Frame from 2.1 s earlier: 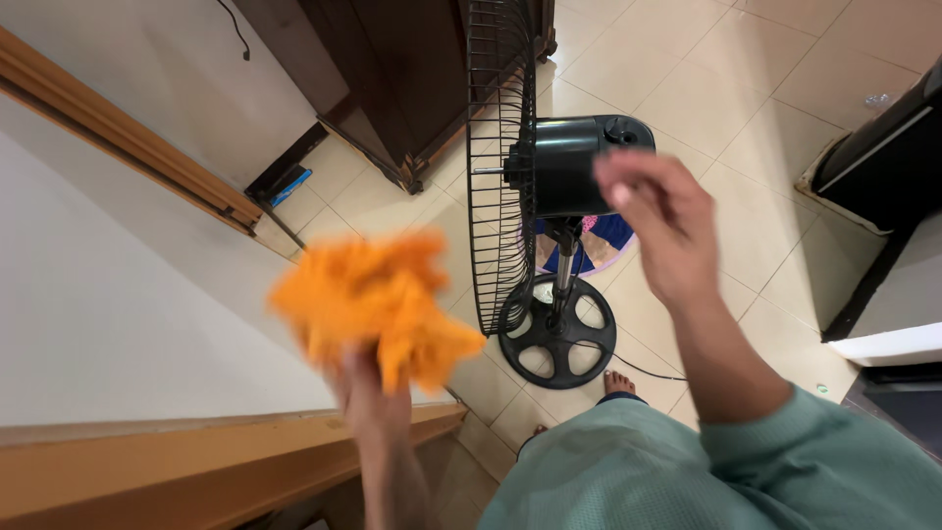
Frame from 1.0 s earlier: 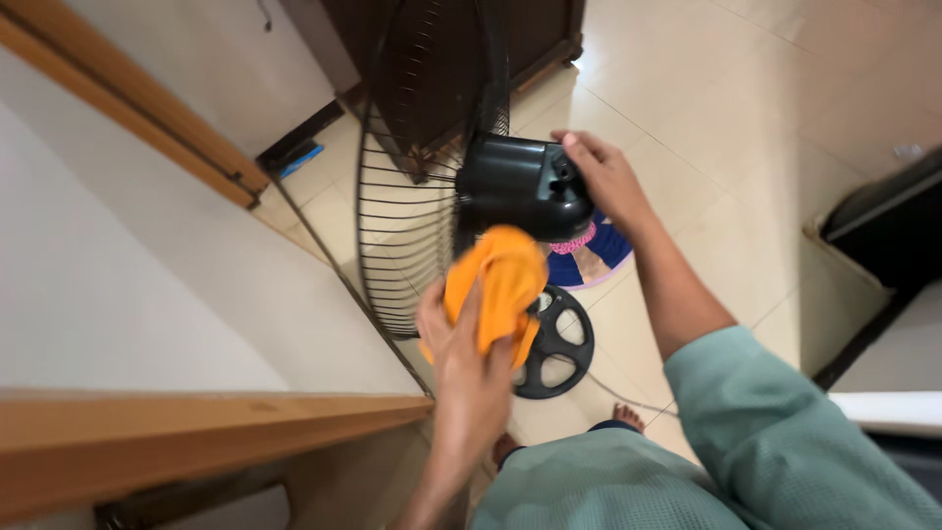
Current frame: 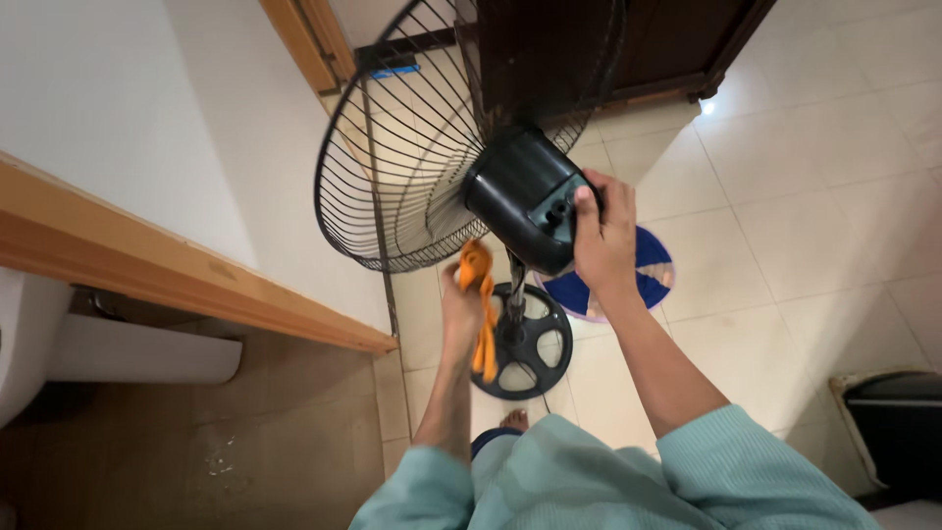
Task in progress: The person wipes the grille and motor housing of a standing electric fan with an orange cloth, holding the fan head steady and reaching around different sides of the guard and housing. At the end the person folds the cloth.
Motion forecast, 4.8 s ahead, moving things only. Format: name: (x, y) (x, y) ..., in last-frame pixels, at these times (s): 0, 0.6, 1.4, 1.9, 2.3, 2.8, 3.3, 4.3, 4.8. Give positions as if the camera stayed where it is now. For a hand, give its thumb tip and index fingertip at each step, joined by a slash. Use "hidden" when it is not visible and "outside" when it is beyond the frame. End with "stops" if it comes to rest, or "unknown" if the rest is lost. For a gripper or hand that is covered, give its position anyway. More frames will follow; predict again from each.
orange cloth: (477, 294) (500, 187) (491, 348) (506, 264) (468, 311) (454, 250) (589, 297) (498, 208) (537, 317)
black standing fan: (518, 188) (541, 194) (519, 185) (519, 185) (502, 188) (489, 197) (474, 202) (461, 223) (474, 220)
left hand: (475, 276)/(465, 256) (526, 222)/(519, 195) (483, 337)/(459, 325) (533, 261)/(487, 245) (432, 288)/(407, 274) (448, 239)/(418, 218) (592, 302)/(561, 279) (471, 240)/(413, 236) (480, 242)/(410, 245)
right hand: (583, 190)/(587, 175) (596, 221)/(593, 200) (621, 212)/(597, 198) (559, 227)/(529, 195) (517, 189)/(490, 157) (515, 199)/(493, 164) (582, 233)/(536, 200) (511, 201)/(486, 181) (505, 257)/(481, 245)

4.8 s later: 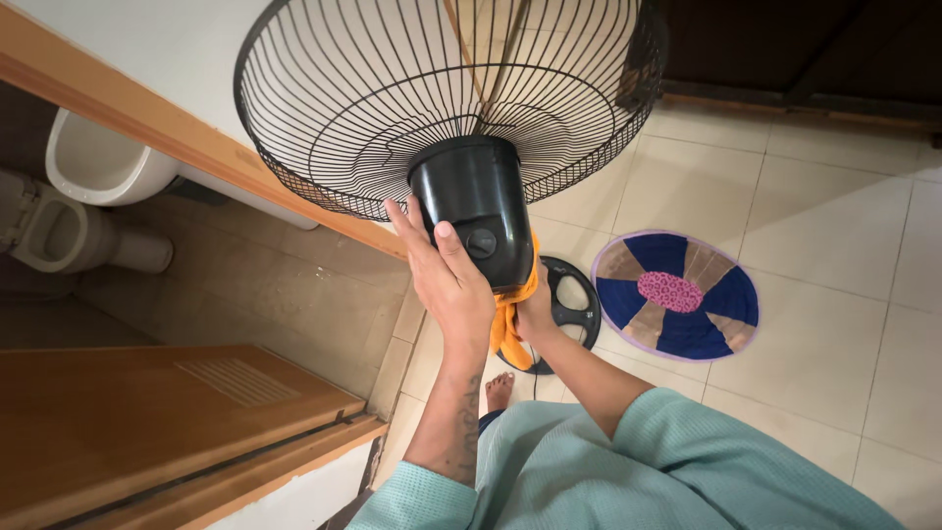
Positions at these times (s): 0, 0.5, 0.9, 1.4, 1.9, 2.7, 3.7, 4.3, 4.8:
orange cloth: (514, 312) (583, 241) (551, 242) (626, 282) (557, 236) (602, 255) (567, 185) (579, 234) (566, 326)
black standing fan: (471, 199) (479, 195) (500, 179) (521, 182) (525, 174) (531, 170) (520, 169) (508, 178) (511, 191)
left hand: (443, 225)/(390, 199) (419, 223)/(401, 188) (468, 214)/(448, 178) (476, 212)/(462, 173) (490, 216)/(472, 177) (515, 216)/(485, 167) (509, 218)/(481, 168) (493, 216)/(465, 170) (497, 235)/(492, 183)
right hand: (511, 243)/(499, 220) (594, 228)/(592, 190) (578, 209)/(576, 182) (646, 246)/(647, 241) (554, 220)/(561, 207) (574, 211)/(591, 206) (569, 190)/(582, 152) (581, 241)/(598, 207) (605, 304)/(591, 276)

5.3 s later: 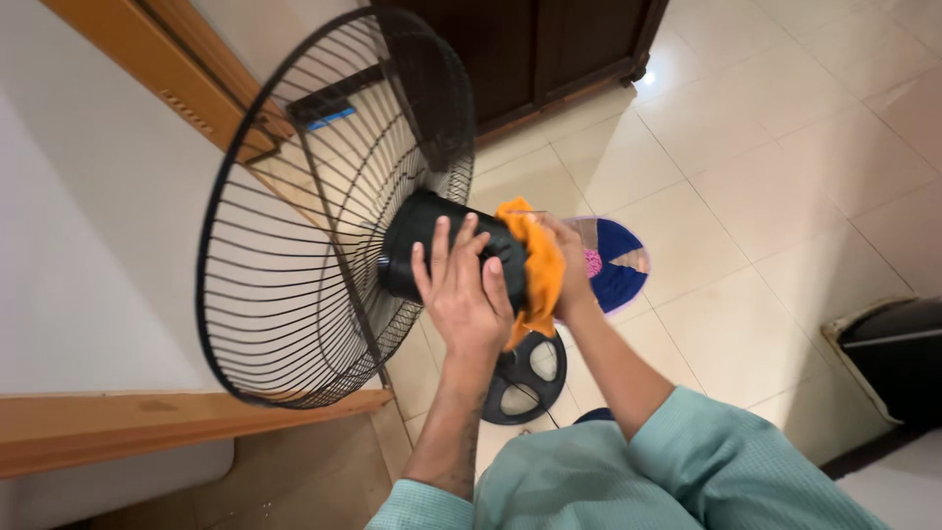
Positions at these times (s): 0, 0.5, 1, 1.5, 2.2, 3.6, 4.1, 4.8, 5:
orange cloth: (536, 269) (541, 257) (541, 251) (554, 251) (541, 265) (514, 317) (519, 337) (526, 362) (531, 398)
black standing fan: (437, 250) (434, 250) (440, 250) (445, 249) (445, 248) (441, 241) (444, 249) (449, 257) (457, 243)
left hand: (492, 257)/(485, 234) (501, 259)/(489, 225) (502, 245)/(493, 216) (502, 248)/(490, 216) (489, 259)/(466, 223) (480, 242)/(459, 210) (487, 275)/(461, 237) (495, 301)/(469, 258) (495, 294)/(465, 254)
right hand: (522, 230)/(509, 217) (539, 231)/(528, 222) (532, 221)/(531, 209) (536, 198)/(525, 191) (487, 216)/(461, 212) (521, 216)/(502, 209) (468, 274)/(445, 249) (446, 323)/(434, 318) (497, 357)/(503, 359)

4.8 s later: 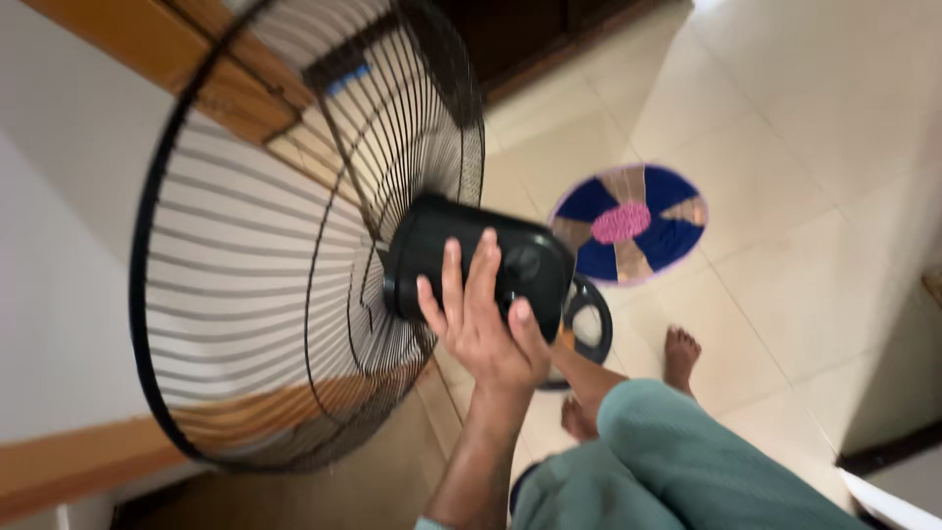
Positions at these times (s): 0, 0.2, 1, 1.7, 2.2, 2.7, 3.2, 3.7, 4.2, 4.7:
orange cloth: (567, 339) (575, 368) (492, 227) (581, 264) (596, 343) (727, 292) (854, 200) (865, 53) (636, 51) (543, 28)
black standing fan: (456, 265) (466, 244) (445, 261) (460, 252) (460, 248) (468, 253) stops
left hand: (522, 293)/(491, 244) (523, 284)/(487, 238) (538, 260)/(464, 257) (500, 261)/(423, 244) (484, 261)/(417, 239) (675, 321)/(635, 283) (827, 222)/(816, 164) (660, 175)/(645, 130) (571, 123)/(559, 126) (502, 74)/(510, 76)
right hand: (478, 301)/(466, 295) (537, 328)/(543, 328) (463, 204)/(449, 193) (514, 216)/(493, 196) (558, 341)/(535, 329) (754, 264)/(735, 252) (935, 157)/(919, 148) outside outside outside

